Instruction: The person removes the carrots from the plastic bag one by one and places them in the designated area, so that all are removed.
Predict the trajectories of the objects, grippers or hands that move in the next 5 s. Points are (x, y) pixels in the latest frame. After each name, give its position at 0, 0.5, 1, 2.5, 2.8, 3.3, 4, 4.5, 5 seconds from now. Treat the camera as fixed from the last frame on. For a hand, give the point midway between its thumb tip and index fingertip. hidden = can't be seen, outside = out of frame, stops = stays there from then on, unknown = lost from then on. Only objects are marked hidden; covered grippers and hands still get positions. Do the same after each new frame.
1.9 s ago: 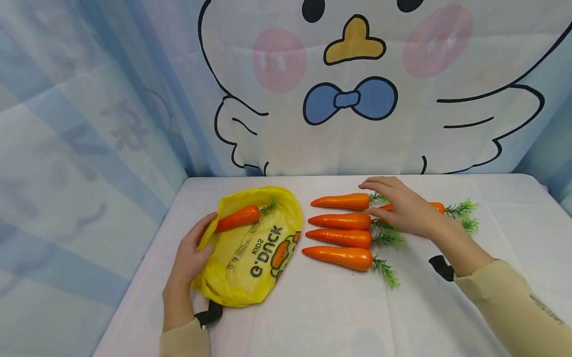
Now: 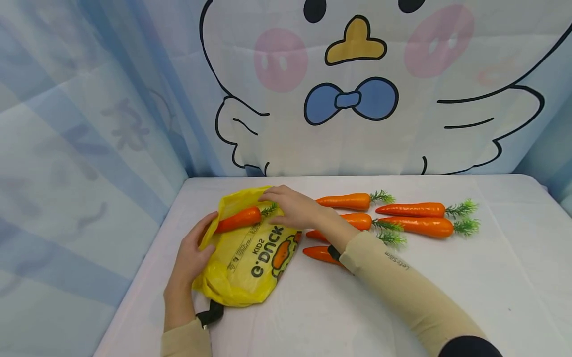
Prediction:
orange toy carrot with green leaves: (243, 218) (243, 218) hidden (240, 225) (240, 223) (245, 222) (257, 220) (273, 219) (290, 217)
right hand: (266, 211) (247, 213) unknown

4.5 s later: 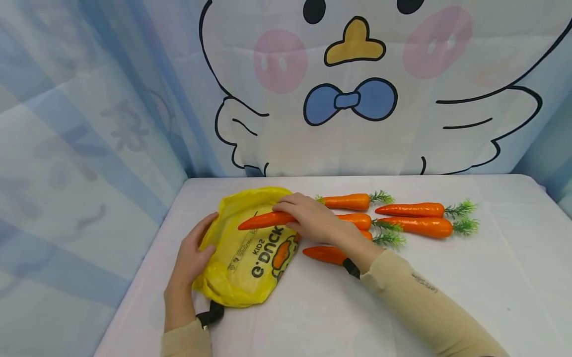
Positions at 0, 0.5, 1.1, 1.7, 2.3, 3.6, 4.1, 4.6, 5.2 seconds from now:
orange toy carrot with green leaves: (273, 219) (290, 217) (317, 219) (341, 221) (366, 220) (426, 237) (427, 241) (421, 242) (422, 241)
right hand: (281, 217) (299, 217) (326, 219) (351, 221) (377, 223) (437, 239) (438, 243) (430, 244) (431, 245)

